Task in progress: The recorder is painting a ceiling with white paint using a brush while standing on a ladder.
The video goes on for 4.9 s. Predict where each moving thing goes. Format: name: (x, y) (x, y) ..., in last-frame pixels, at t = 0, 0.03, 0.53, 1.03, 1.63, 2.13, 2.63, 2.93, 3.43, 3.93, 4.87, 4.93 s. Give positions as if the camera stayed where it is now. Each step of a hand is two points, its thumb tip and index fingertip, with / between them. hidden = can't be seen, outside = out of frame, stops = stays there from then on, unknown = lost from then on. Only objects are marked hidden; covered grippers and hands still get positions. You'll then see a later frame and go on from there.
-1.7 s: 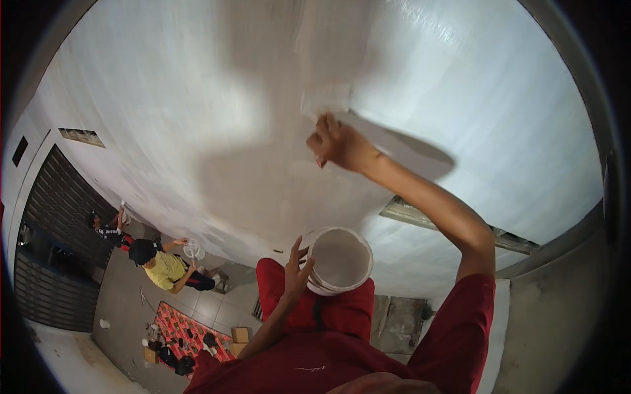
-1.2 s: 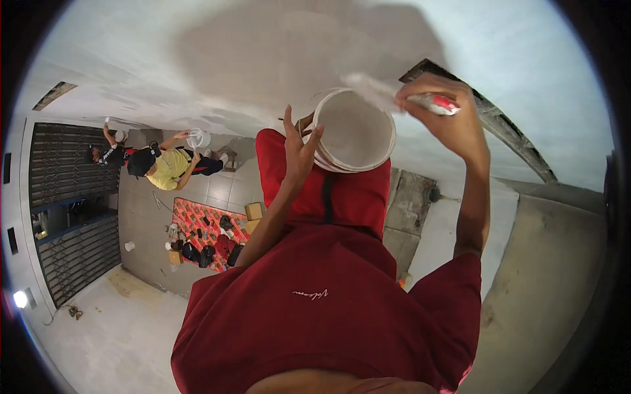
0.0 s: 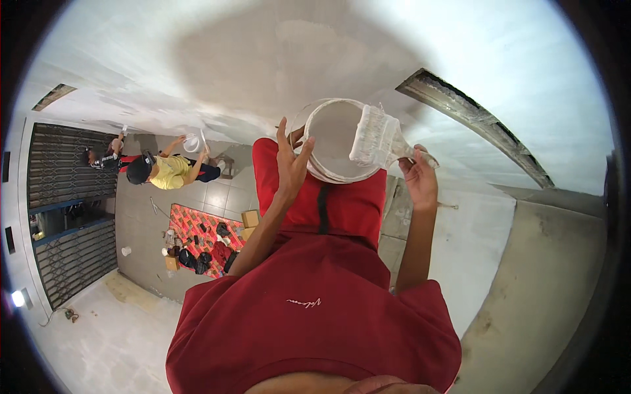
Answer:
white paint bucket: (338, 141) (339, 140) (346, 151) (347, 141) (348, 143) (342, 146) (344, 146) (346, 140) (348, 147) stops
wide paintbrush: (388, 143) (389, 141) (415, 67) hidden (352, 46) (335, 136) (351, 143) (386, 143) (434, 43) hidden outside outside
right hand: (418, 149)/(412, 142) (418, 150)/(412, 143) (450, 93)/(439, 76) outside (357, 62)/(358, 52) (344, 142)/(339, 138) (367, 142)/(365, 137) (416, 149)/(411, 141) (463, 78)/(462, 58) unknown

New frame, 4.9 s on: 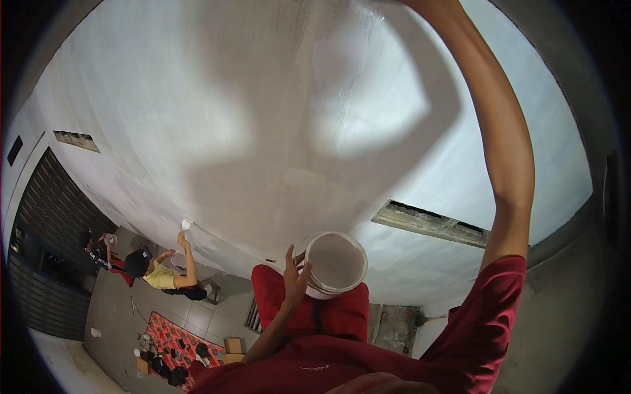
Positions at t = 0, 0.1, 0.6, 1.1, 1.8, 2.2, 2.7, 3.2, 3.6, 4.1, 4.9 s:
wide paintbrush: (320, 101) (318, 106) (307, 145) (321, 37) (314, 110) (311, 140) (325, 97) (308, 127) outside outside outside
right hand: outside outside (316, 151)/(314, 149) (328, 32)/(335, 39) (358, 37)/(368, 48) (300, 178)/(309, 163) (333, 117)/(330, 110) (313, 136)/(316, 133) outside outside outside

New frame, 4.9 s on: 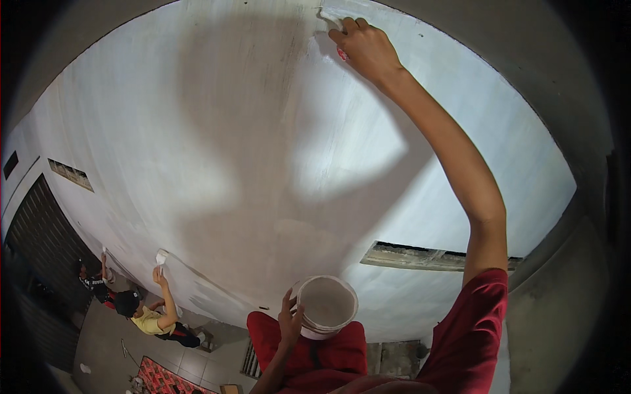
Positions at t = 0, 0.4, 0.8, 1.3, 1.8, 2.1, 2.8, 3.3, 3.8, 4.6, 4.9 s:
wide paintbrush: (334, 26) (314, 136) (334, 41) (294, 199) (295, 206) (295, 210) (290, 163) (291, 195) (308, 209) (310, 195) (290, 234)
right hand: (352, 44)/(341, 36) (329, 152)/(325, 147) (336, 24)/(333, 28) (286, 234)/(292, 217) (337, 114)/(334, 116) (284, 246)/(292, 232) (279, 192)/(283, 184) (299, 196)/(296, 197) (297, 236)/(304, 227) (299, 225)/(305, 215) (293, 246)/(295, 245)

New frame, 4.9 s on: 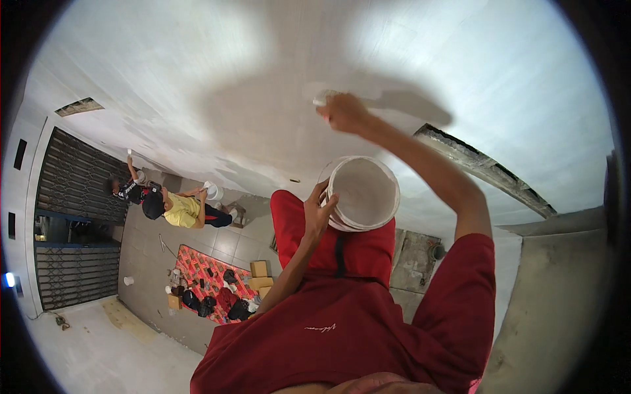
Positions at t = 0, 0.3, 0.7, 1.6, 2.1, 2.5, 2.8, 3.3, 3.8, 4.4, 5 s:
wide paintbrush: (322, 99) (312, 105) (301, 111) (345, 96) (394, 46) (373, 90) (393, 162) (358, 190) (355, 192) (376, 194) (383, 199)
left hand: (336, 192)/(329, 176) (334, 193)/(327, 179) (336, 192)/(330, 176) (332, 190)/(326, 178) (332, 190)/(326, 178) (333, 189)/(326, 178) (333, 188)/(327, 178) (338, 189)/(330, 178) (338, 190)/(331, 176) (335, 188)/(329, 176) (327, 175)/(322, 167)
right hand: (325, 115)/(328, 114) outside (302, 127)/(305, 123) (336, 132)/(342, 119) (392, 40)/(389, 38) (373, 108)/(374, 100) (406, 159)/(406, 155) (359, 188)/(360, 184) (362, 189)/(361, 190) (396, 208)/(400, 212) (396, 220)/(393, 220)

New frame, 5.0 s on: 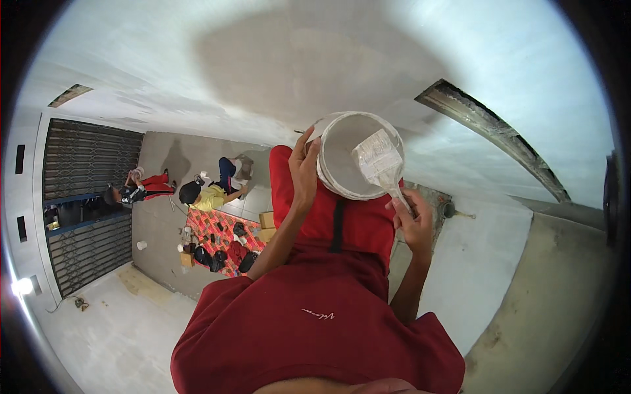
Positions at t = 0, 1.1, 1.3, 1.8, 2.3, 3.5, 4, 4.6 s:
white paint bucket: (359, 156) (338, 149) (284, 132) (214, 184) (239, 222) (245, 235) stops
wide paintbrush: (384, 168) (381, 154) (357, 42) (333, 52) outside (352, 28) (352, 33) (341, 10)
left hand: (317, 138)/(313, 126) (305, 152)/(303, 158) (253, 157)/(258, 160) (207, 208)/(214, 206) (228, 235)/(233, 236) (242, 249)/(247, 250) stops
right hand: (397, 194)/(393, 193) (392, 179)/(382, 187) (365, 72)/(351, 80) (328, 70)/(317, 74) outside (346, 36)/(335, 36) (343, 43)/(329, 56) (332, 15)/(321, 23)

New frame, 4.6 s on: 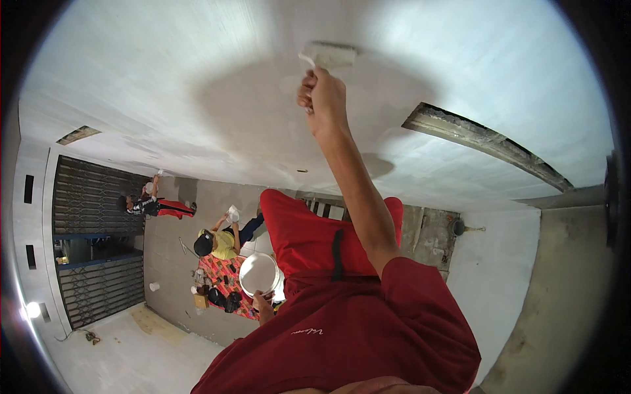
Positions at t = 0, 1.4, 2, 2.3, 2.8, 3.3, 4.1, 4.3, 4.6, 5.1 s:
wide paintbrush: (324, 60) (325, 39) (338, 127) (340, 54) (353, 85) (339, 117) (343, 95) (347, 69) (342, 84) (325, 113)
right hand: (317, 66)/(309, 74) (317, 51)/(306, 68) (335, 129)/(329, 140) (338, 58)/(334, 71) (351, 94)/(342, 110) (344, 132)/(336, 138) (341, 98)/(334, 110) (346, 77)/(336, 88) (339, 96)/(330, 110) (322, 117)/(316, 129)

